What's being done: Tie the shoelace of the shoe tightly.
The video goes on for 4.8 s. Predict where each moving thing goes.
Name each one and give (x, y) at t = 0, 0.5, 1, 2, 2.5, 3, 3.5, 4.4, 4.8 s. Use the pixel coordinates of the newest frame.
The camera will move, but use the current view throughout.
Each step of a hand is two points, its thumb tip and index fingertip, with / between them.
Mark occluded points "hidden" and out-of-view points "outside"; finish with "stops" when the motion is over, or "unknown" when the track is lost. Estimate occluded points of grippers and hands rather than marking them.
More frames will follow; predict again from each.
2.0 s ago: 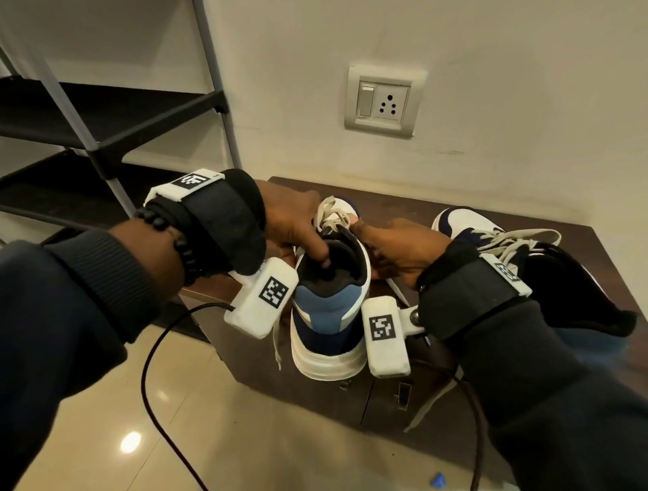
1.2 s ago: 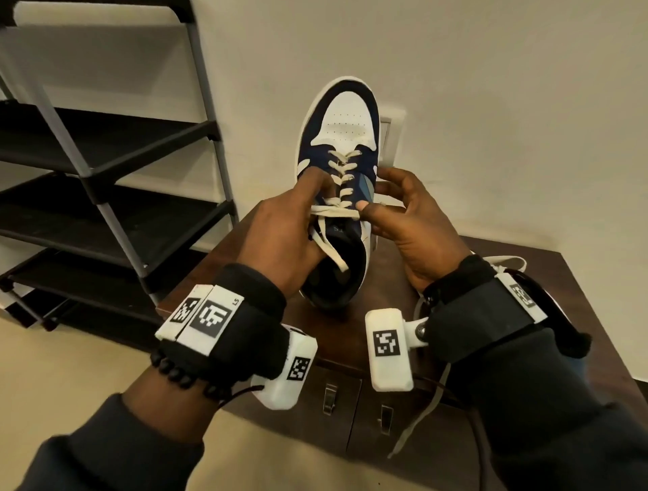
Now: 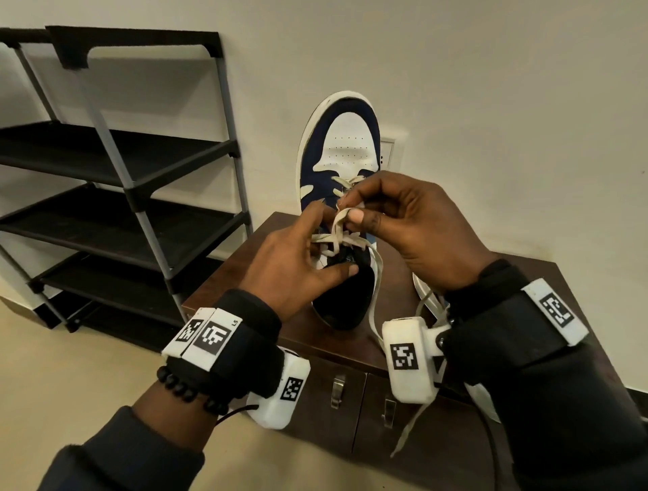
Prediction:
navy and white sneaker: (340, 197) (367, 203) (329, 207) (349, 214) (340, 211) (361, 206) (359, 206) (368, 208) (366, 204)
cream shoelace: (339, 235) (340, 232) (316, 249) (312, 260) (325, 275) (328, 271) (324, 277) (313, 258) (314, 253)
left hand: (356, 266)/(341, 229) (346, 238)/(341, 242) (332, 257)/(328, 274) (303, 255)/(312, 273) (318, 268)/(302, 309) (323, 279)/(324, 294) (315, 266)/(309, 305) (291, 248)/(291, 248) (279, 232)/(285, 254)
right hand: (356, 214)/(349, 206) (355, 226)/(348, 216) (332, 245)/(321, 237) (321, 273)/(319, 240) (331, 271)/(314, 263) (343, 267)/(327, 265) (320, 302)/(329, 275) (346, 277)/(349, 278) (345, 273)/(348, 273)

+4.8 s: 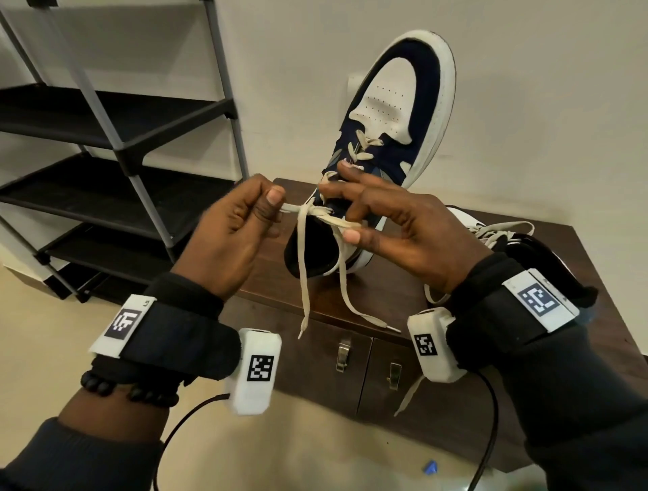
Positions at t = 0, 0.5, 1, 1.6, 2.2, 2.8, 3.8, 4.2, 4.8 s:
navy and white sneaker: (373, 154) (352, 155) (309, 166) (296, 169) (341, 272) (351, 292) stops
cream shoelace: (316, 213) (308, 217) (307, 239) (316, 221) (340, 220) (356, 225) (354, 216) stops
left hand: (278, 190)/(285, 214) (264, 180)/(282, 198) (327, 247)/(300, 211) (332, 251)/(297, 205) (332, 253)/(326, 238) (357, 241)/(351, 227) (352, 186)/(346, 178) (340, 207)/(328, 197) (330, 213)/(314, 206)
right hand: (350, 234)/(353, 234) (330, 237)/(317, 205) (323, 239)/(307, 220) (351, 202)/(338, 201) (356, 197)/(348, 200) (356, 233)/(349, 203) (379, 169)/(375, 170) (359, 253)/(350, 235) (372, 189)/(372, 172)

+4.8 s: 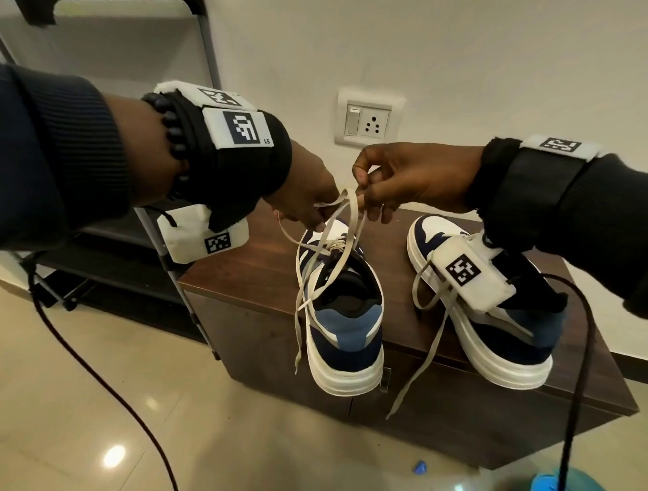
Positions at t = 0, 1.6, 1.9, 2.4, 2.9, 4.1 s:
cream shoelace: (341, 228) (337, 247) (338, 243) (333, 241) (313, 244) (329, 239)
left hand: (321, 224)/(307, 217) (317, 263)/(322, 241) (339, 231)/(376, 212) (333, 196)/(323, 203) (318, 237)/(318, 224) (341, 219)/(322, 236)
right hand: (361, 201)/(361, 186) (368, 227)/(359, 210) (370, 157)/(355, 139) (331, 226)/(340, 231) (326, 256)/(329, 253) (327, 211)/(344, 218)

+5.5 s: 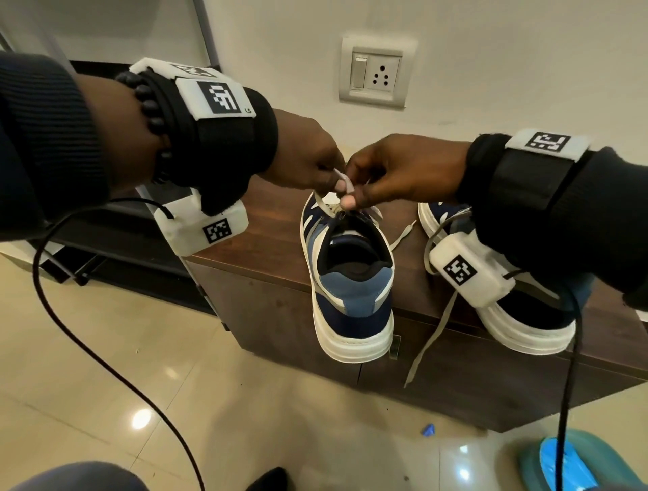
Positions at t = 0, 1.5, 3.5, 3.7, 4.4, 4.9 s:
cream shoelace: (339, 196) (345, 195) (349, 208) (348, 204) (350, 202) (338, 209)
left hand: (345, 185)/(324, 190) (348, 170)/(348, 173) (257, 236)/(260, 218) (315, 239)/(324, 216) (325, 222)/(322, 220) (303, 233)/(306, 228)
right hand: (342, 201)/(347, 199) (362, 194)/(348, 164) (396, 189)/(375, 184) (370, 213)/(362, 210) (403, 200)/(411, 214) (453, 147)/(464, 135)

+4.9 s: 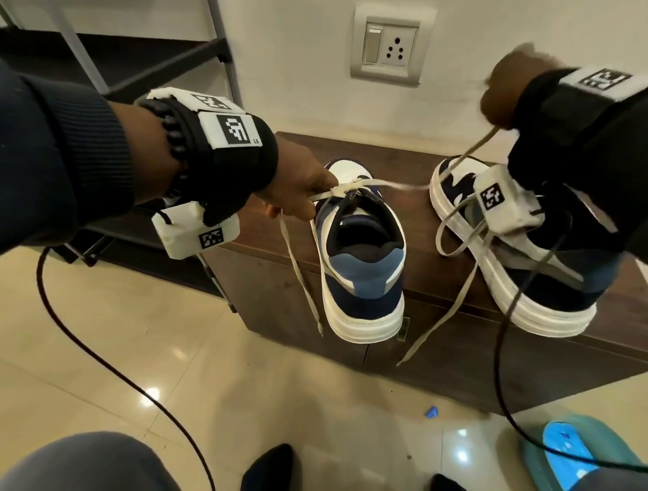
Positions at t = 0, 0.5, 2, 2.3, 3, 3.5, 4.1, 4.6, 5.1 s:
cream shoelace: (349, 188) (352, 182) (359, 177) (357, 176) (360, 175) (366, 156) (362, 155) (367, 164) (367, 165)
left hand: (313, 212)/(316, 207) (336, 182)/(317, 191) (358, 131)/(361, 116) (352, 142)/(335, 144) (368, 120)/(356, 134) (375, 137)/(369, 105) (365, 120)/(363, 125) (372, 133)/(364, 138) (370, 151)/(353, 134)
right hand: (471, 123)/(483, 110) (373, 182)/(379, 184) (401, 100)/(397, 113) (387, 108)/(381, 124) (387, 125)/(395, 116) (377, 131)/(382, 96) (380, 151)/(370, 123) (375, 130)/(371, 131) (374, 131)/(373, 128)

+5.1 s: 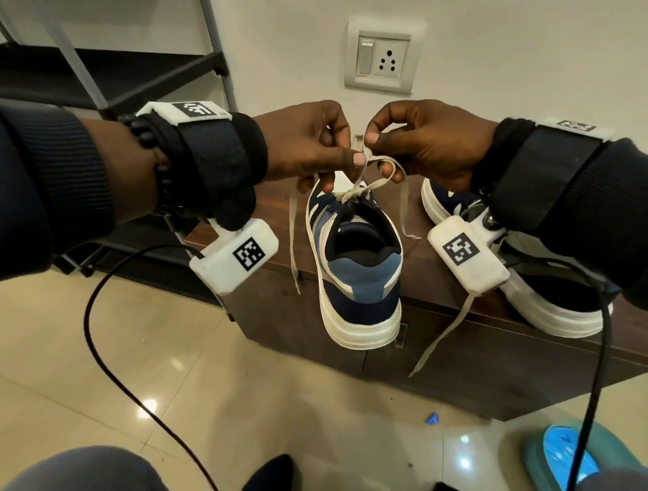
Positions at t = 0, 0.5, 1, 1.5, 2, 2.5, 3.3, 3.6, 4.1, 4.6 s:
cream shoelace: (361, 174) (359, 165) (356, 166) (356, 173) (355, 177) (353, 166) (348, 175) (354, 171) (349, 183) (354, 182)
left hand: (364, 161)/(347, 145) (358, 139)/(352, 125) (357, 144)/(344, 129) (350, 148)/(341, 141) (353, 147)/(345, 137) (341, 143)/(348, 135) (316, 159)/(331, 176) (340, 166)/(328, 177) (335, 166)/(339, 171) (336, 171)/(338, 168)
right hand: (368, 141)/(367, 139) (363, 126)/(359, 124) (359, 136)/(355, 128) (362, 151)/(354, 160) (365, 153)/(362, 138) (362, 146)/(362, 139) (378, 152)/(377, 151) (373, 131)/(370, 126) (361, 176)/(365, 168) (377, 149)/(374, 144)

